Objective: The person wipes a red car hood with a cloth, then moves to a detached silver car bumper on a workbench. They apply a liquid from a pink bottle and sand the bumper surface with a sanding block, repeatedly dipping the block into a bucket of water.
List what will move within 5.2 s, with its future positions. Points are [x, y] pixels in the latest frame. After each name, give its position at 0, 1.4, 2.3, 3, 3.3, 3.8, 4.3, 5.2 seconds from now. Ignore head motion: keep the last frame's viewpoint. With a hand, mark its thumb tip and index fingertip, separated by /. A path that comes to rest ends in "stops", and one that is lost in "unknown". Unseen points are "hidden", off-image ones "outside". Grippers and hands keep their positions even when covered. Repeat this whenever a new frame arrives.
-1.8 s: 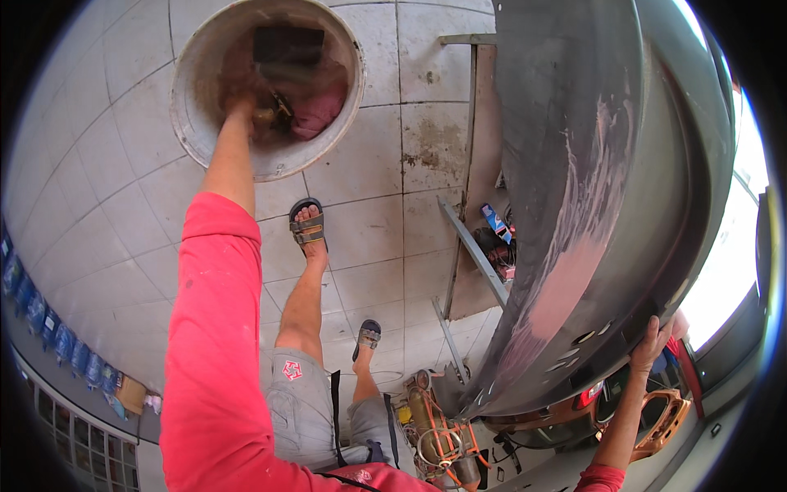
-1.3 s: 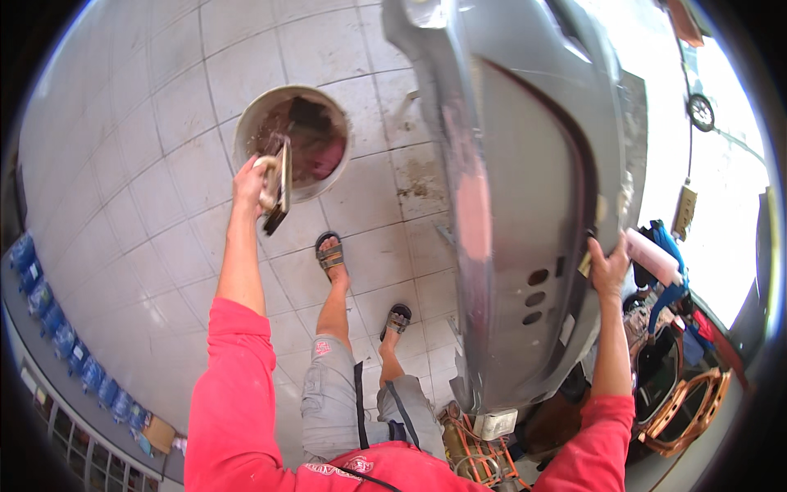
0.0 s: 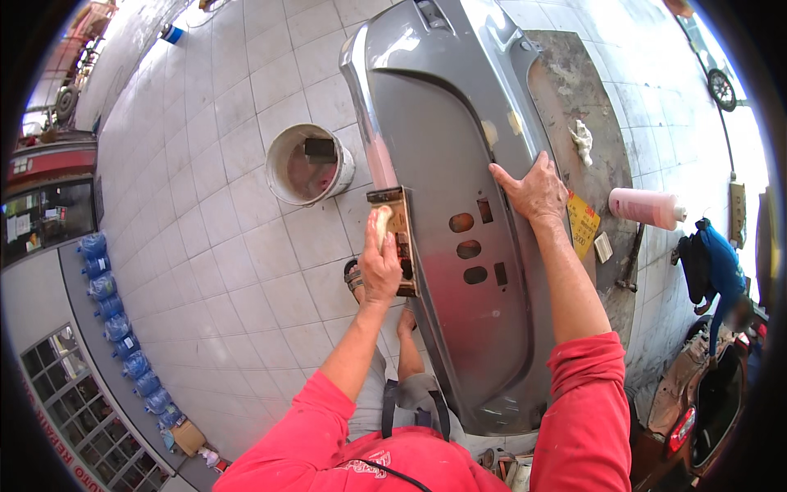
wooden-handled sanding block: [393, 241] [389, 232] [370, 162] [391, 239] [371, 166] [367, 165] [370, 165] [373, 158]
left hand: [386, 224]/[371, 199] [379, 219]/[367, 193] [355, 154]/[343, 136] [382, 227]/[368, 203] [359, 165]/[348, 148] [359, 165]/[348, 145] [359, 167]/[348, 147] [360, 156]/[348, 141]
right hand: [494, 167]/[543, 160] [497, 167]/[548, 156] [496, 163]/[548, 149] [510, 168]/[559, 155] [507, 163]/[554, 149] [509, 163]/[553, 152] [513, 161]/[556, 147] [521, 160]/[558, 147]

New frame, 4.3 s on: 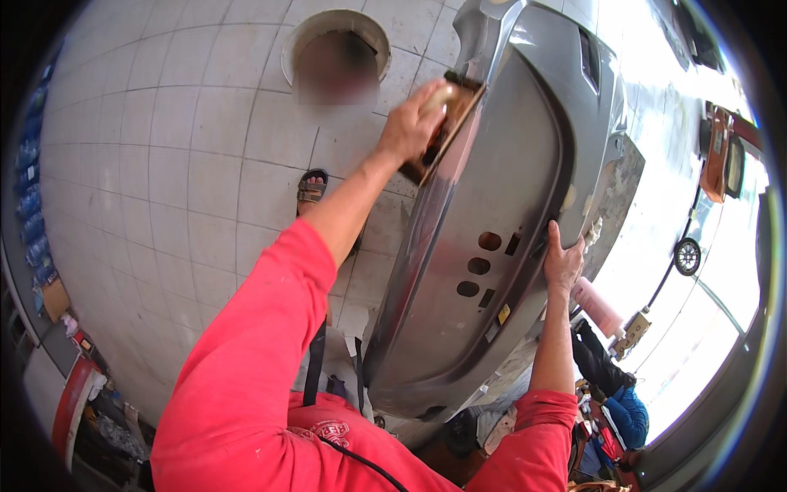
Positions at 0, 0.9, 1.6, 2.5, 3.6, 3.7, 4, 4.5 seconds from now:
wooden-handled sanding block: [445, 128] [451, 123] [437, 149] [430, 213] [460, 133] [461, 134] [469, 137] [414, 235]
left hand: [435, 121]/[437, 93] [443, 111]/[438, 85] [429, 136]/[429, 106] [453, 208]/[469, 179] [489, 162]/[497, 122] [489, 165]/[497, 125] [482, 166]/[488, 143] [217, 247]/[214, 231]
right hand: [551, 222]/[578, 233] [557, 227]/[580, 234] [552, 230]/[575, 236] [535, 213]/[568, 228] [548, 226]/[580, 230] [553, 232]/[585, 233] [494, 145]/[502, 143] [439, 231]/[438, 215]

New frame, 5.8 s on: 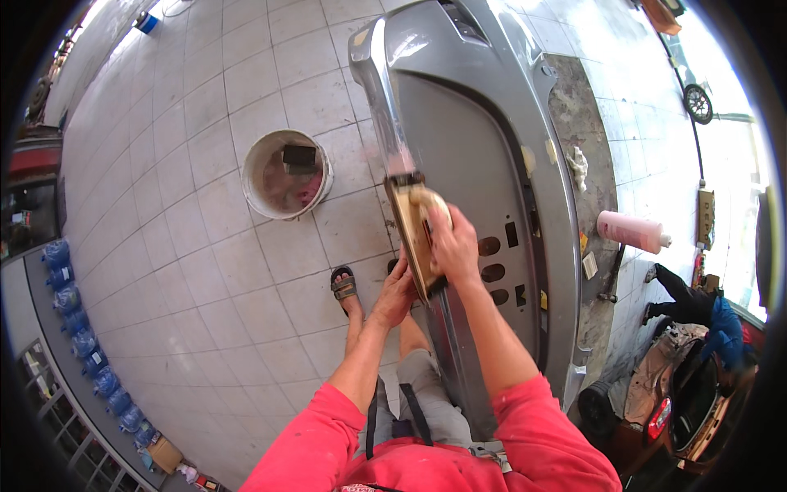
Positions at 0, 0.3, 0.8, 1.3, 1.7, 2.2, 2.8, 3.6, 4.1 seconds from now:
wooden-handled sanding block: [416, 236] [411, 229] [407, 199] [393, 205] [377, 179] [383, 217] [366, 127] [383, 214] [380, 213]
left hand: [413, 266]/[411, 246] [410, 267]/[409, 248] [385, 251]/[371, 217] [400, 204]/[406, 200] [383, 181]/[382, 167] [389, 220]/[387, 209] [373, 143]/[371, 124] [389, 223]/[388, 203] [386, 218]/[388, 202]
right hand: [434, 205]/[430, 208] [425, 202]/[422, 205] [422, 167]/[417, 183] [512, 286]/[566, 260] [507, 257]/[558, 238] [511, 267]/[559, 244] stops

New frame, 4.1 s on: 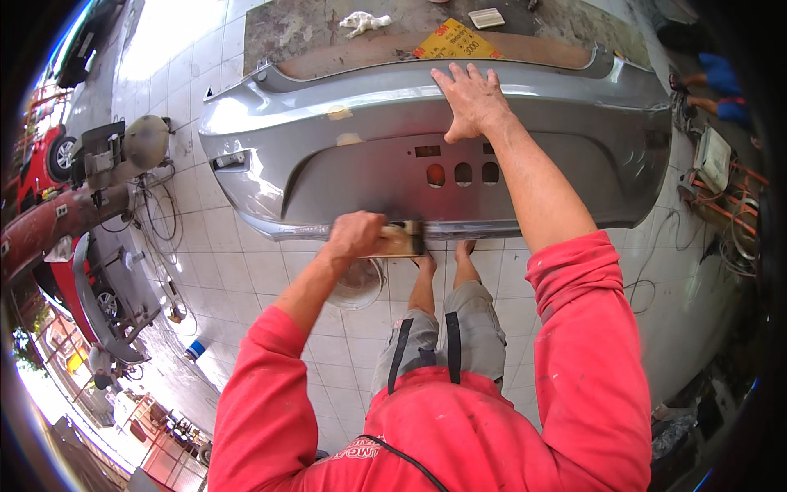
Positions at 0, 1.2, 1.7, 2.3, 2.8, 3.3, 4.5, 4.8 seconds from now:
wooden-handled sanding block: [381, 239] [324, 241] [322, 243] [354, 244] [328, 244] [328, 245] [381, 267] [362, 260]
left hand: [386, 235]/[375, 228] [334, 239]/[326, 234] [331, 241]/[321, 235] [364, 244]/[350, 237] [334, 242]/[325, 235] [338, 243]/[329, 237] [381, 262]/[361, 256] [339, 251]/[316, 259]

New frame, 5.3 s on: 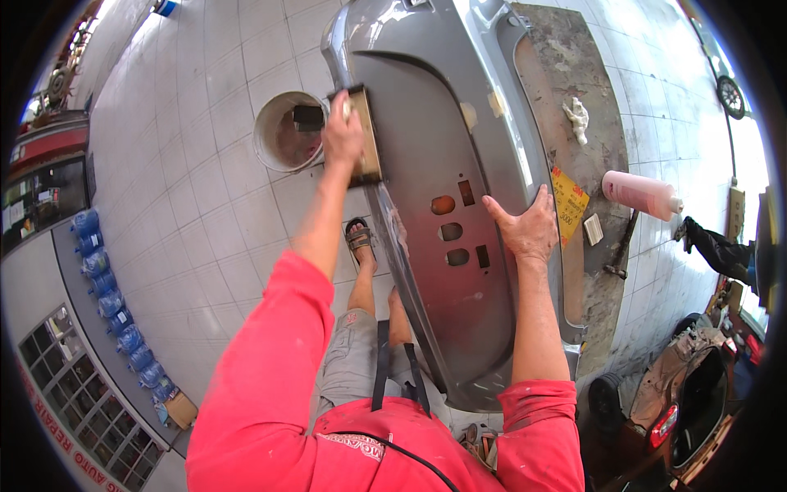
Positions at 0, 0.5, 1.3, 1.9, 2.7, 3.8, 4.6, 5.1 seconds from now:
wooden-handled sanding block: [357, 137] [352, 136] [352, 114] [358, 145] [364, 168] [309, 157] [266, 163] [308, 115]
left hand: [355, 111]/[346, 93] [348, 115]/[340, 96] [352, 90]/[341, 70] [353, 128]/[346, 105] [359, 154]/[353, 130] [299, 146]/[299, 150] [264, 153]/[264, 151] [313, 125]/[304, 100]
right hand: [485, 201]/[547, 186] [485, 201]/[546, 186] [485, 198]/[546, 184] [485, 199]/[547, 185] [488, 201]/[549, 189] [570, 283]/[620, 273] [515, 230]/[563, 209] [493, 200]/[553, 195]

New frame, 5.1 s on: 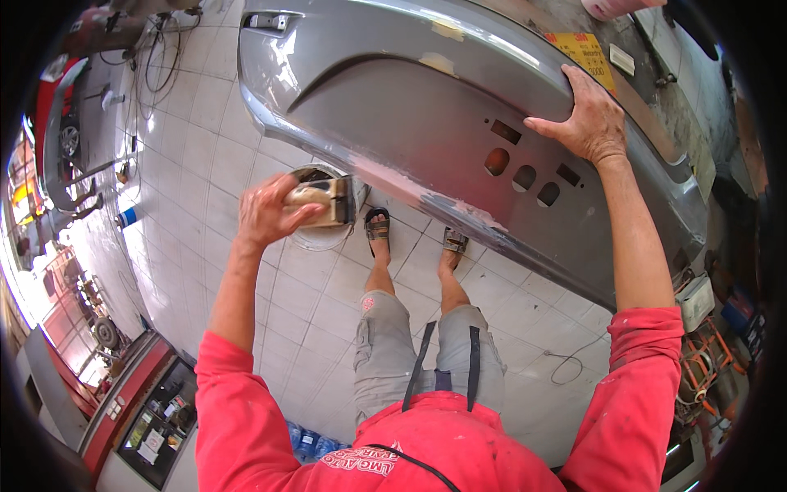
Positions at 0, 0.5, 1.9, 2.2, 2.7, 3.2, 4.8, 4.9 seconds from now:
wooden-handled sanding block: [311, 203] [368, 183] [358, 177] [338, 167] [355, 178] [363, 183] [330, 168] [321, 166]
left hand: [323, 206]/[295, 195] [382, 195]/[363, 167] [370, 190]/[353, 165] [350, 180]/[336, 154] [369, 191]/[352, 166] [372, 196]/[360, 167] [366, 195]/[350, 169] [349, 187]/[336, 162]

